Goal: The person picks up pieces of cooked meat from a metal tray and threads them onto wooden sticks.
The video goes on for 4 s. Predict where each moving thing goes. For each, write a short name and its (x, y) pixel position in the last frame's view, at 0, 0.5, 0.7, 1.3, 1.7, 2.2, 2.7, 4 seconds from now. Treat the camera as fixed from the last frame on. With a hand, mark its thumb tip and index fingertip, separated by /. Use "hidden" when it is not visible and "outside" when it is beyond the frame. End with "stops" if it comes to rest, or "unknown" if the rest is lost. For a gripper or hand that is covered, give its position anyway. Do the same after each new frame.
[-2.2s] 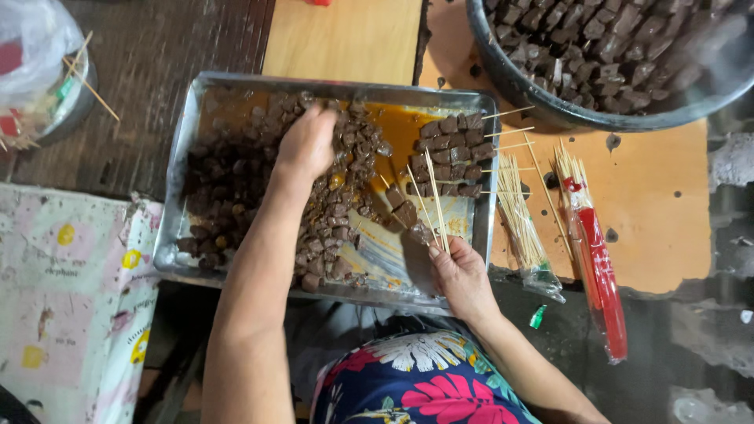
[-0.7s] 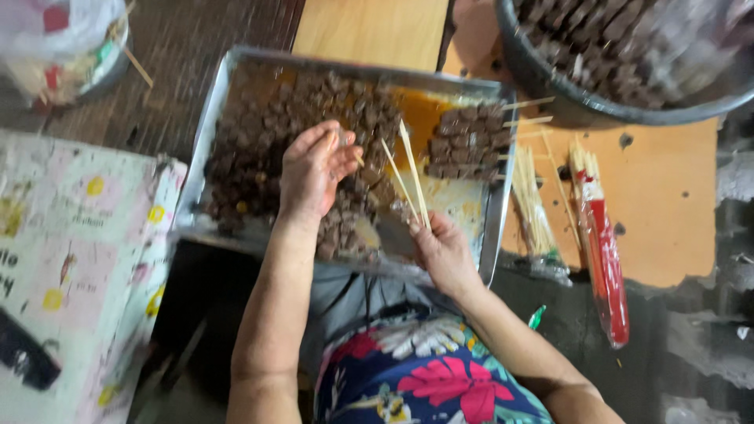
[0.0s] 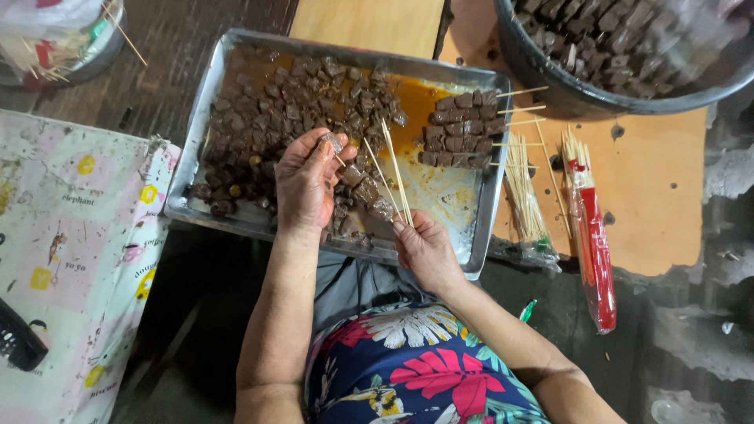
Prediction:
bunch of bare wooden sticks: (396, 175) (410, 182) (446, 178) (472, 151) (492, 172) (442, 197) (402, 210) (390, 195)
wooden skewer with meat: (366, 191) (380, 193) (417, 191) (449, 176) stops
brown meat cube: (332, 144) (356, 171) (392, 177) (420, 171) hidden hidden hidden hidden
left hand: (325, 142)/(326, 130) (302, 176)/(296, 160) (310, 198)/(301, 183) (317, 197)/(311, 185) (347, 202)/(348, 180) (353, 168)/(353, 163) (331, 166)/(326, 154) (333, 159)/(339, 154)
right hand: (397, 224)/(392, 227) (423, 226)/(419, 230) (466, 216)/(462, 219) (512, 175)/(510, 166) (507, 217)/(515, 231) (459, 241)/(451, 236) (425, 250)/(418, 238) (400, 243)/(398, 239)

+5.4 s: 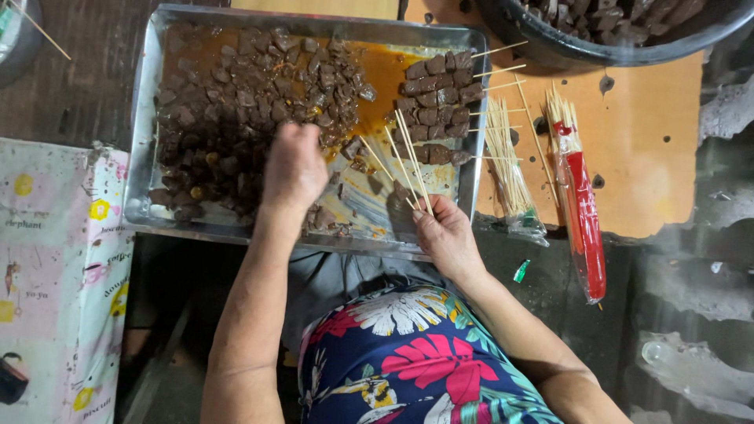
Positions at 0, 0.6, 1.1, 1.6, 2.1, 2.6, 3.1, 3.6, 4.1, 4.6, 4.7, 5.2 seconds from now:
bunch of bare wooden sticks: (411, 163) (402, 163) (384, 172) (373, 170) (381, 165) (398, 161) (380, 165) (375, 170) (385, 164) (417, 157) (410, 163) (395, 168)
wooden skewer with meat: (388, 172) (377, 176) (359, 184) (351, 187) (360, 179) (374, 175) (356, 179) (353, 185) (357, 176) (391, 168) (385, 173) (369, 182)
brown meat cube: hidden hidden (313, 137) (314, 151) (355, 175) (373, 174) (356, 180) (351, 185) hidden hidden hidden hidden
brown meat cube: hidden hidden hidden hidden hidden hidden (302, 133) (307, 143) (343, 165) (380, 158) (371, 163) (358, 171)
left hand: (311, 148)/(314, 138) (318, 120)/(317, 107) (311, 138)/(317, 126) (317, 151)/(320, 139) (337, 181)/(338, 165) (286, 139)/(293, 137) (288, 125)/(292, 118) (293, 134)/(297, 132) (311, 164)/(311, 154) (257, 196)/(249, 175) (260, 192)/(251, 172) (277, 180)/(285, 174)
right hand: (416, 213)/(416, 213) (408, 214)/(406, 212) (394, 221)/(393, 220) (382, 220)/(380, 220) (389, 217)/(386, 216) (405, 210)/(403, 211) (392, 217)/(389, 216) (386, 219)/(385, 218) (393, 216)/(392, 217) (422, 204)/(419, 208) (418, 211)/(413, 210) (405, 216)/(404, 218)

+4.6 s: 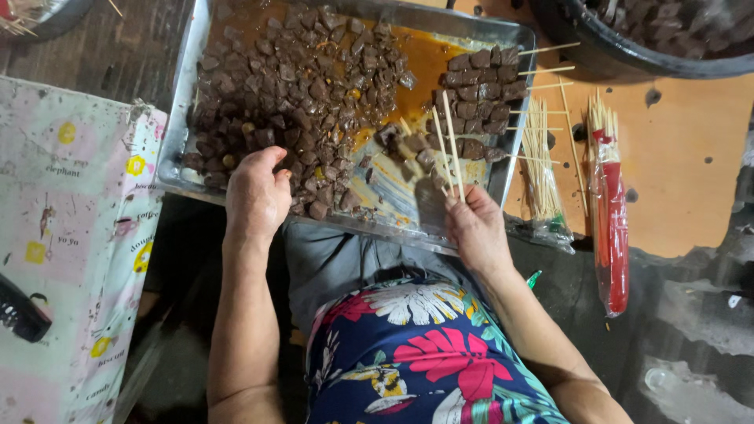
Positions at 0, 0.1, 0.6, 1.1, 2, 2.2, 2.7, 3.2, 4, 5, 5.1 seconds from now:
bunch of bare wooden sticks: (451, 148) (443, 153) (428, 157) (423, 159) (395, 162) (392, 161) (427, 158) (469, 149) (454, 147) (387, 164) (385, 165)
wooden skewer with meat: (423, 157) (416, 161) (400, 168) (399, 171) (372, 179) (368, 177) (402, 175) (463, 161) stops
brown meat cube: (413, 145) (404, 149) (390, 156) (386, 159) (356, 168) hidden hidden hidden hidden hidden hidden
brown meat cube: hidden hidden hidden hidden (330, 137) (341, 147) (375, 154) (434, 155) hidden hidden hidden
left hand: (287, 170)/(282, 148) (290, 167)/(283, 146) (307, 157)/(316, 152) (302, 136)/(306, 141) (321, 138)/(323, 128) (333, 152)/(335, 143) (295, 157)/(287, 141) (314, 171)/(310, 159) (391, 146)/(396, 132) (328, 121)/(333, 114) (330, 123)/(334, 114)
right hand: (451, 196)/(447, 199) (446, 202)/(440, 201) (433, 207)/(431, 208) (429, 210)/(427, 209) (407, 215)/(404, 212) (405, 211)/(399, 210) (448, 206)/(441, 201) (512, 173)/(508, 165) (457, 198)/(448, 199) (402, 215)/(395, 212) (401, 213)/(395, 210)

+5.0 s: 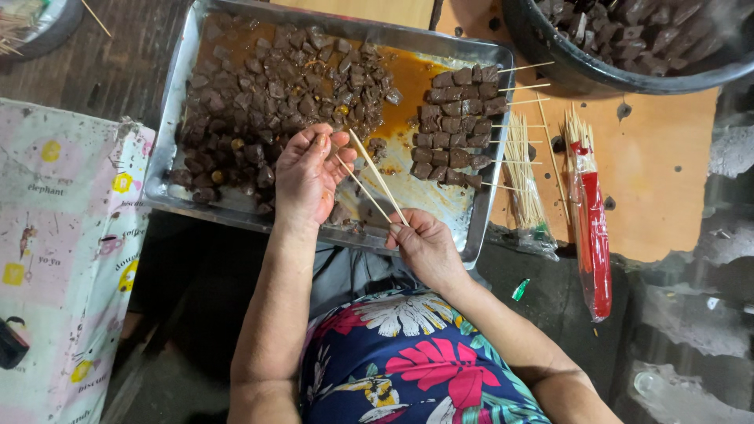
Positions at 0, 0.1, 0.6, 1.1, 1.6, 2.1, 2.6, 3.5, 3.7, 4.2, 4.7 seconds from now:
bunch of bare wooden sticks: (378, 177) (376, 178) (373, 172) (379, 167) (359, 179) (350, 186) (349, 177) (360, 180) (358, 180) (344, 189) (341, 179)
wooden skewer with meat: (363, 188) (362, 188) (361, 188) (365, 181) (345, 195) (338, 201) (339, 192) (345, 196) (343, 195) (334, 206) (333, 201)
brown meat cube: hidden hidden hidden hidden (266, 162) (288, 162) (336, 188) (339, 192) (338, 192) (327, 202) hidden
left hand: (319, 136)/(324, 129) (322, 138)/(326, 129) (352, 166)/(358, 161) (269, 183)/(259, 168) (268, 161)/(266, 155) (275, 160)/(278, 152) (328, 183)/(334, 175) (262, 187)/(251, 188) (262, 191)/(253, 182) (261, 166)/(268, 159) (302, 174)/(302, 165)
right hand: (394, 226)/(387, 223) (393, 224)/(387, 222) (387, 221)/(382, 222) (395, 214)/(389, 213) (381, 226)/(375, 226) (374, 231)/(367, 228) (370, 224)/(365, 223) (380, 225)/(375, 226) (379, 225)/(373, 224) (372, 235)/(364, 233) (367, 226)/(359, 224)

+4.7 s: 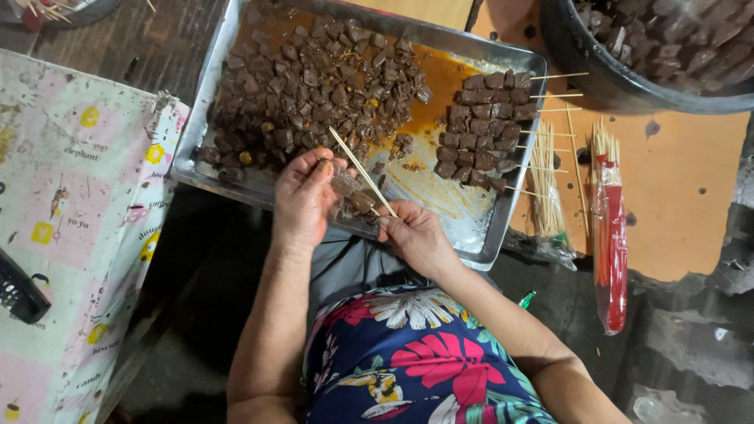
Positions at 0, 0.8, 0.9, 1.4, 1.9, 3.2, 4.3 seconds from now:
bunch of bare wooden sticks: (363, 172) (376, 170) (378, 167) (395, 161) (371, 176) (361, 176) (483, 130)
wooden skewer with meat: (353, 193) (376, 188) (375, 186) (383, 173) (358, 185) (356, 191) (479, 153)
left hand: (327, 163)/(327, 155) (352, 145)/(365, 152) (347, 153)/(361, 151) (281, 158)/(276, 133) (280, 147)/(277, 128) (326, 156)/(327, 149) (305, 181)/(298, 169)
right hand: (385, 220)/(376, 218) (393, 213)/(390, 219) (395, 212)/(391, 217) (411, 208)/(406, 215) (394, 219)/(389, 225) (385, 218)/(382, 227) (524, 159)/(523, 149)

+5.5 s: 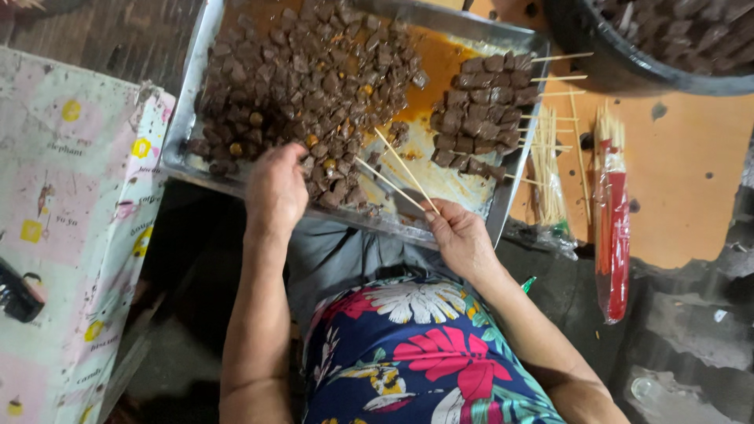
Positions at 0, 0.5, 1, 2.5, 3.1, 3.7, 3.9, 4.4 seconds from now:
bunch of bare wooden sticks: (406, 172) (406, 170) (383, 165) (395, 159) (392, 162) (377, 167) stops
wooden skewer with meat: (390, 184) (389, 181) (364, 181) (376, 174) (373, 176) (360, 183) stops
brown meat cube: hidden hidden hidden hidden hidden (301, 136) (313, 137) (322, 141)
left hand: (296, 164)/(300, 150) (326, 168)/(314, 160) (300, 136)/(303, 127) (297, 156)/(302, 149) (300, 165)/(293, 161) (291, 134)/(293, 124) (299, 137)/(304, 127) (310, 144)/(313, 131)
right hand: (429, 216)/(419, 210) (426, 214)/(419, 207) (405, 217)/(398, 211) (412, 209)/(406, 206) (409, 210)/(402, 209) (400, 216)/(393, 213) stops

